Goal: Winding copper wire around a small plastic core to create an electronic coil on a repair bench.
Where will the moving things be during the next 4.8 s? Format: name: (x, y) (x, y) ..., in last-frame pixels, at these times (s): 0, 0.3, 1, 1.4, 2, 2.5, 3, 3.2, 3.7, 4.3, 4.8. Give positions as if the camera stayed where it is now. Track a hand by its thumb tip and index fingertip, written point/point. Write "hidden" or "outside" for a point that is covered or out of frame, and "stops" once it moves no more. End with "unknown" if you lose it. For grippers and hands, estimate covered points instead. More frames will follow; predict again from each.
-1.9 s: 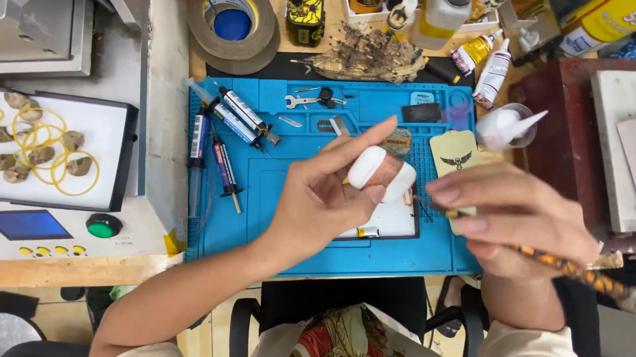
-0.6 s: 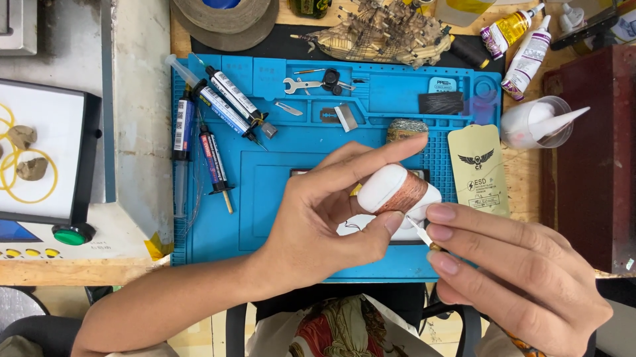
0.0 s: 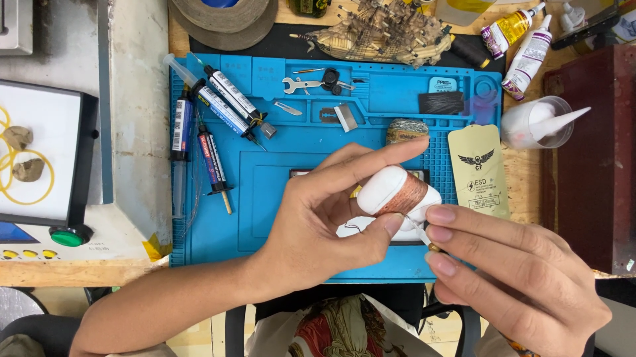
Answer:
craft knife with orange and black patterned handle: (479, 301) (475, 300) (478, 301) (494, 301) (497, 295) (495, 294) (496, 294) (496, 297) (488, 298) (480, 301) (476, 304)
left hand: (399, 220)/(414, 143) (398, 218)/(414, 143) (400, 217)/(414, 144) (401, 218)/(413, 143) (403, 215)/(412, 143) (402, 216)/(413, 144) (399, 216)/(415, 142) (403, 218)/(416, 144) (406, 220)/(421, 155) (406, 220)/(421, 161) (407, 220)/(420, 165)
right hand: (430, 286)/(436, 262) (426, 279)/(432, 261) (430, 282)/(433, 260) (450, 306)/(443, 257) (455, 305)/(438, 248) (447, 294)/(439, 247) (448, 300)/(436, 247) (448, 298)/(434, 245) (454, 298)/(438, 260) (439, 279)/(435, 259) (431, 271)/(439, 263)

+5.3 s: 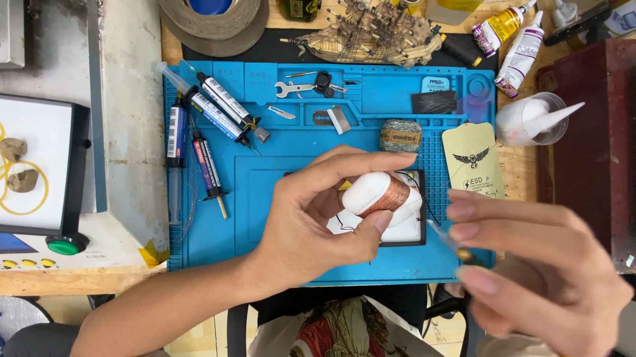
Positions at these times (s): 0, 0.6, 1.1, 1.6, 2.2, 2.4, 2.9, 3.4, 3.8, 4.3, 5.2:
white plastic case wound with copper wire: (383, 196) (389, 200) (392, 206) (391, 206) (389, 207) (386, 205) (385, 205) (384, 196) (373, 178) (378, 182) (381, 204)
craft knife with orange and black patterned handle: (505, 303) (521, 217) (517, 221) (514, 220) (505, 218) (503, 219) (503, 222) (544, 206) outside (531, 214) outside
left hand: (391, 218)/(402, 160) (399, 222)/(413, 161) (404, 226)/(420, 171) (402, 226)/(420, 172) (401, 225)/(421, 179) (399, 222)/(416, 180) (401, 225)/(417, 180) (394, 214)/(410, 166) (379, 180)/(383, 135) (384, 184)/(394, 140) (389, 213)/(399, 156)
right hand: (470, 277)/(473, 259) (445, 232)/(500, 208) (438, 220)/(502, 216) (437, 216)/(498, 215) (430, 218)/(488, 217) (429, 217)/(484, 215) (428, 222)/(482, 222) (472, 206)/(506, 188) outside/(633, 165) (499, 186)/(504, 180) (583, 276)/(579, 234)

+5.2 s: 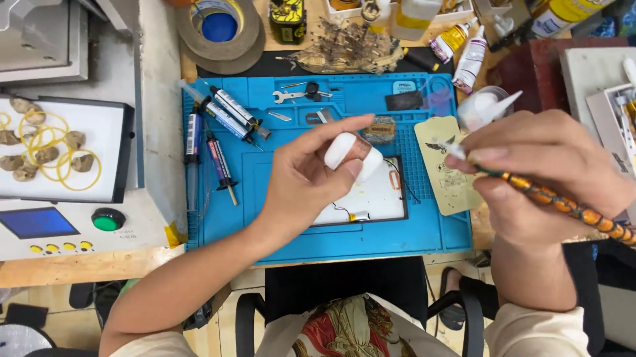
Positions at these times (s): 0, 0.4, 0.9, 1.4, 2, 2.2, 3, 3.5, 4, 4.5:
white plastic case wound with copper wire: (354, 157) (343, 149) (339, 148) (339, 148) (340, 148) (340, 148) (356, 159) (358, 161) stops
craft knife with orange and black patterned handle: (547, 196) (439, 214) (424, 209) (419, 208) (421, 208) (420, 209) (448, 158) (450, 157) (448, 160) (450, 169)
left hand: (360, 163)/(363, 120) (356, 161)/(351, 114) (352, 161)/(348, 112) (354, 159)/(350, 115) (353, 159)/(351, 114) (353, 158)/(351, 114) (372, 175)/(373, 128) (373, 173)/(376, 133) (373, 174)/(378, 138) (375, 179)/(377, 133)
right hand: (484, 179)/(479, 153) (401, 210)/(393, 182) (385, 207)/(378, 176) (381, 205)/(376, 176) (387, 210)/(372, 173) (386, 209)/(372, 170) (394, 163)/(429, 140) (398, 164)/(431, 141) (395, 162)/(430, 141) (394, 171)/(431, 150)

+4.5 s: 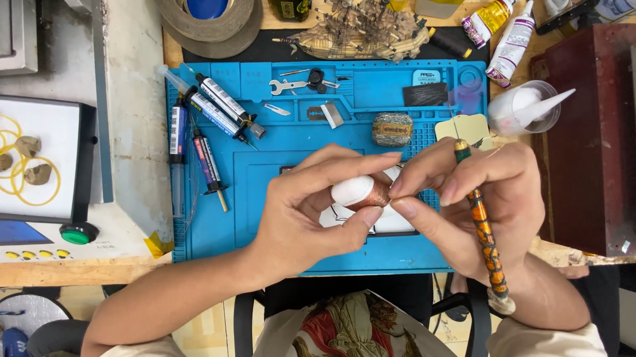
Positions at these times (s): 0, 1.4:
craft knife with orange and black patterned handle: (480, 216) (491, 201)
right hand: (405, 206)/(457, 189) (438, 179)/(461, 161)

